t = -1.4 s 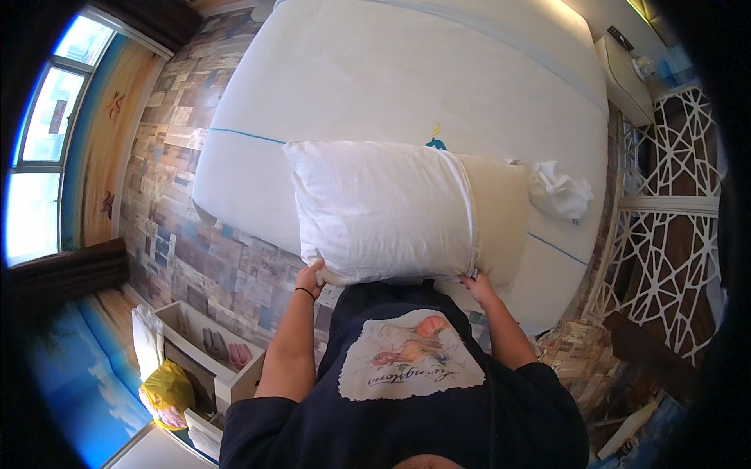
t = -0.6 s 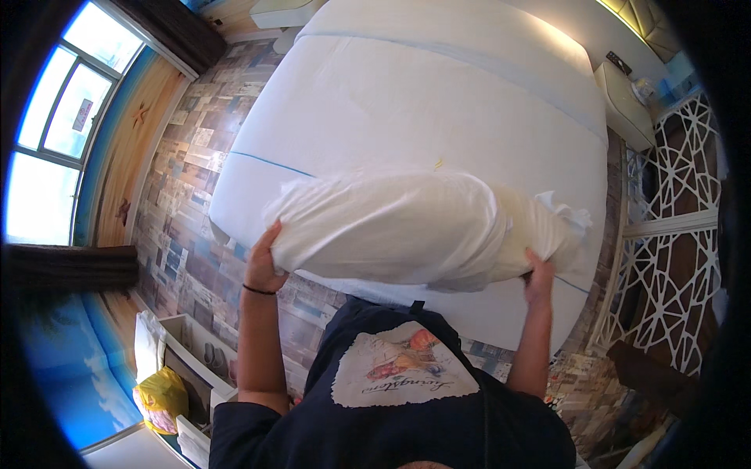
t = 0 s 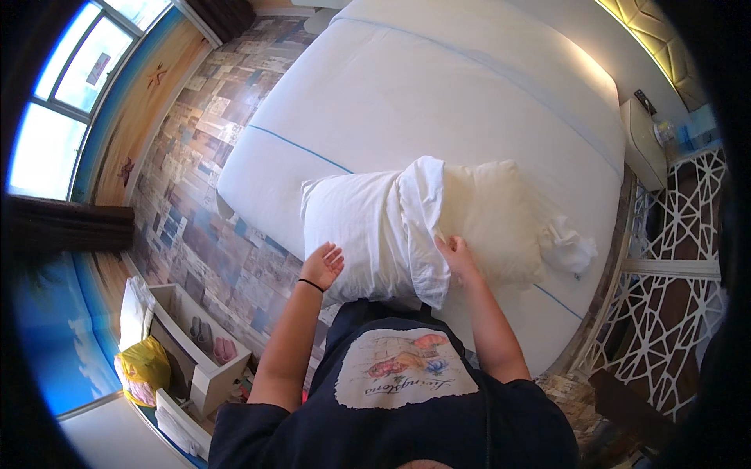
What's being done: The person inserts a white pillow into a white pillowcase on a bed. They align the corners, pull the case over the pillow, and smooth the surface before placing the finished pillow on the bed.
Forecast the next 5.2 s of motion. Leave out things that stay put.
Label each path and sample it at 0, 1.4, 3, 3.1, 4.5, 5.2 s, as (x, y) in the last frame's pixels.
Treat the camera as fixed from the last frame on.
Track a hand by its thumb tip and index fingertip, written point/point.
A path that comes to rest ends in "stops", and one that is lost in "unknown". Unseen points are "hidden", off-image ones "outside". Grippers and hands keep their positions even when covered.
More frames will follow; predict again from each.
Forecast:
cream-white pillow: (487, 220) (533, 226) (522, 210) (515, 171) (549, 187) (530, 167)
white pillowcase: (375, 234) (412, 237) (417, 237) (420, 236) (444, 252) (459, 298)
left hand: (324, 243)/(333, 246) (341, 281)/(359, 291) (340, 203)/(327, 199) (347, 206)/(332, 197) (554, 151)/(536, 170) (514, 73)/(484, 91)
right hand: (436, 239)/(448, 240) (491, 279)/(494, 278) (504, 185)/(520, 185) (510, 188)/(529, 186) (535, 190)/(515, 195) (485, 258)/(511, 182)

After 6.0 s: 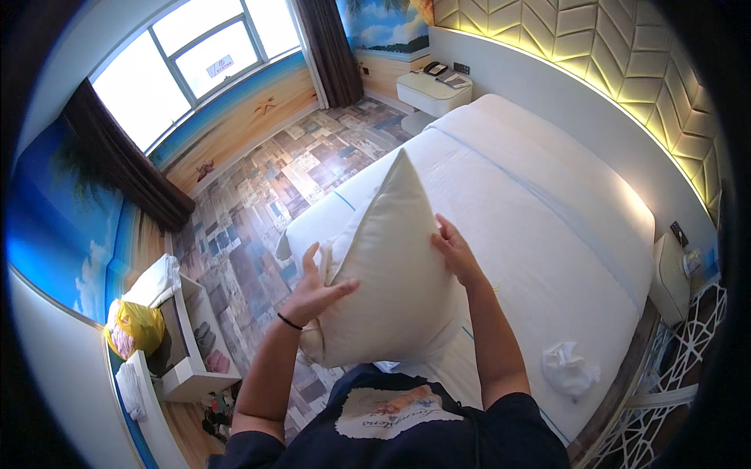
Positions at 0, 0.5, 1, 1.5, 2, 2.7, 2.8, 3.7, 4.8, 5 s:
cream-white pillow: (387, 276) (384, 315) (381, 319) (356, 282) (429, 299) (513, 309) (515, 309) (502, 296) (490, 300) (491, 300)
white pillowcase: (329, 267) (344, 284) (360, 272) (426, 223) (523, 250) (406, 329) stops
left hand: (347, 276)/(318, 249) (347, 310)/(345, 300) (343, 283)/(340, 276) (432, 320)/(429, 276) (355, 263)/(324, 233) (444, 259)/(457, 271) (449, 261)/(448, 276) (439, 273)/(442, 267) (441, 264)/(438, 277) (441, 258)/(443, 273)
right hand: (432, 234)/(434, 221) (415, 247)/(415, 247) (410, 260)/(398, 263) (462, 217)/(463, 221) (565, 246)/(558, 245) (434, 303)/(482, 257) (437, 306)/(478, 267) (464, 329)/(470, 319) (443, 350)/(461, 341) (444, 349)/(461, 338)

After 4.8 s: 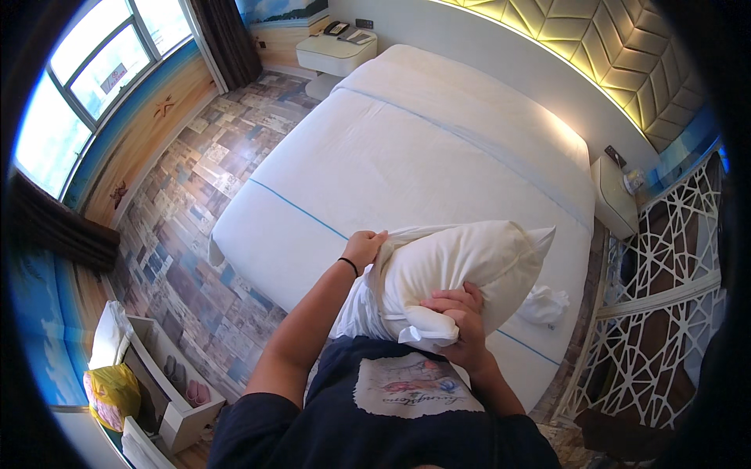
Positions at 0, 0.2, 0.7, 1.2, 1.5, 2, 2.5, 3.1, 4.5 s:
cream-white pillow: (458, 267) (458, 267) (457, 266) (458, 266) (458, 267) (454, 270) (445, 267) (450, 267) (444, 261)
white pillowcase: (361, 307) (363, 308) (367, 315) (358, 309) (357, 307) (355, 310) (353, 307) (355, 298) (371, 249)
left hand: (385, 232)/(385, 245) (384, 226)/(389, 240) (390, 264)/(391, 258) (379, 268)/(374, 269) (382, 265)/(376, 264) (376, 277)/(366, 273) (383, 260)/(378, 262) (377, 242)/(375, 244) (401, 280)/(388, 284)
right hand: (423, 330)/(439, 317) (423, 329)/(439, 315) (427, 319)/(436, 310) (414, 328)/(426, 318) (410, 330)/(425, 320) (409, 335)/(423, 325) (410, 329)/(426, 317) (416, 333)/(432, 320) (343, 291)/(344, 275)

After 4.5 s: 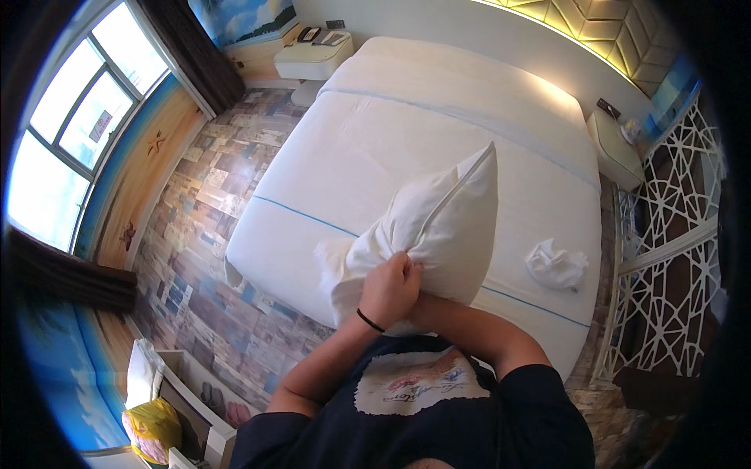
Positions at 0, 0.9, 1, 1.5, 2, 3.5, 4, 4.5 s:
cream-white pillow: (455, 240) (402, 279) (398, 282) (419, 299) (418, 307) hidden hidden hidden
white pillowcase: (381, 240) (342, 303) (336, 302) (402, 222) (397, 217) (407, 210) (420, 209) (413, 215)
left hand: (416, 266)/(404, 273) (341, 240)/(331, 240) (340, 229)/(331, 231) (406, 276)/(409, 271) (401, 261)/(405, 253) (386, 266)/(382, 261) (398, 258)/(396, 250) (404, 259)/(397, 252)
right hand: (362, 287)/(361, 271) (419, 262)/(440, 217) (416, 276)/(431, 231) (411, 238)/(419, 215) (400, 240)/(408, 217) (394, 264)/(386, 245) (369, 218)/(365, 196) (421, 251)/(405, 232)

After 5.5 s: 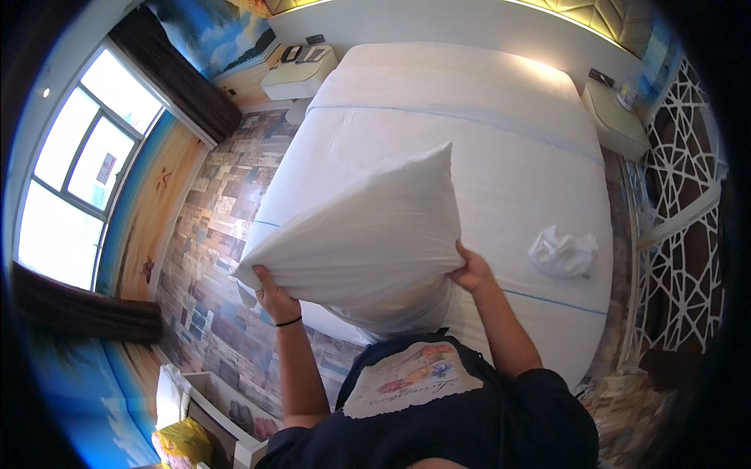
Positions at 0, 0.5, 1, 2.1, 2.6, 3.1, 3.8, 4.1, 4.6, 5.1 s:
white pillowcase: (375, 246) (367, 248) (374, 252) (370, 240) (371, 244) (367, 252) (384, 232) (421, 172) (400, 263) (372, 293)
left hand: (256, 266)/(262, 254) (308, 307)/(318, 310) (316, 308)/(329, 298) (377, 310)/(366, 298) (377, 322)/(364, 327) (362, 332)/(351, 336) (336, 264)/(338, 256) (332, 170)/(333, 168) (342, 267)/(353, 268) (310, 316)/(291, 310)
right hand: (459, 241)/(445, 241) (436, 273)/(414, 271) (452, 264)/(436, 263) (392, 327)/(399, 321) (419, 299)/(415, 292) (453, 247)/(448, 235) (457, 210)/(459, 204) (489, 150)/(493, 147) (368, 342)/(362, 332) (427, 280)/(432, 269)

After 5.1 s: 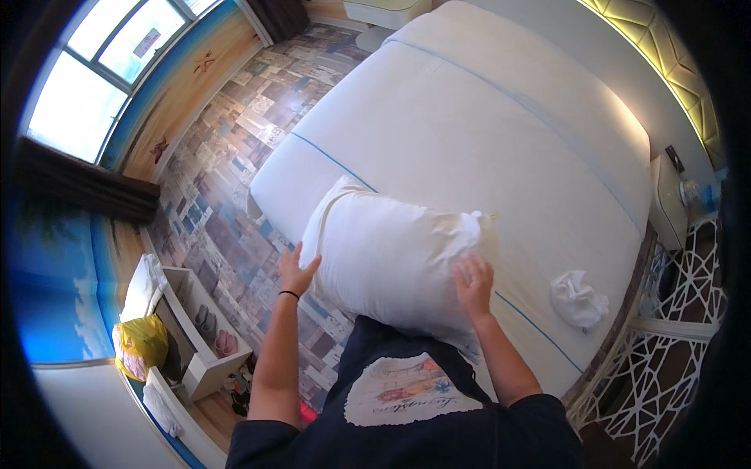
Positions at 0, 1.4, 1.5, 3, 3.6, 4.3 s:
left hand: (318, 258)/(299, 243) (316, 190)/(300, 190) (333, 200)/(320, 188) (384, 259)/(383, 236) (355, 246)/(335, 227) (378, 221)/(363, 201)
right hand: (455, 269)/(464, 259) (529, 252)/(539, 252) (508, 241)/(525, 234) (399, 260)/(407, 237) (440, 262)/(458, 245) unknown

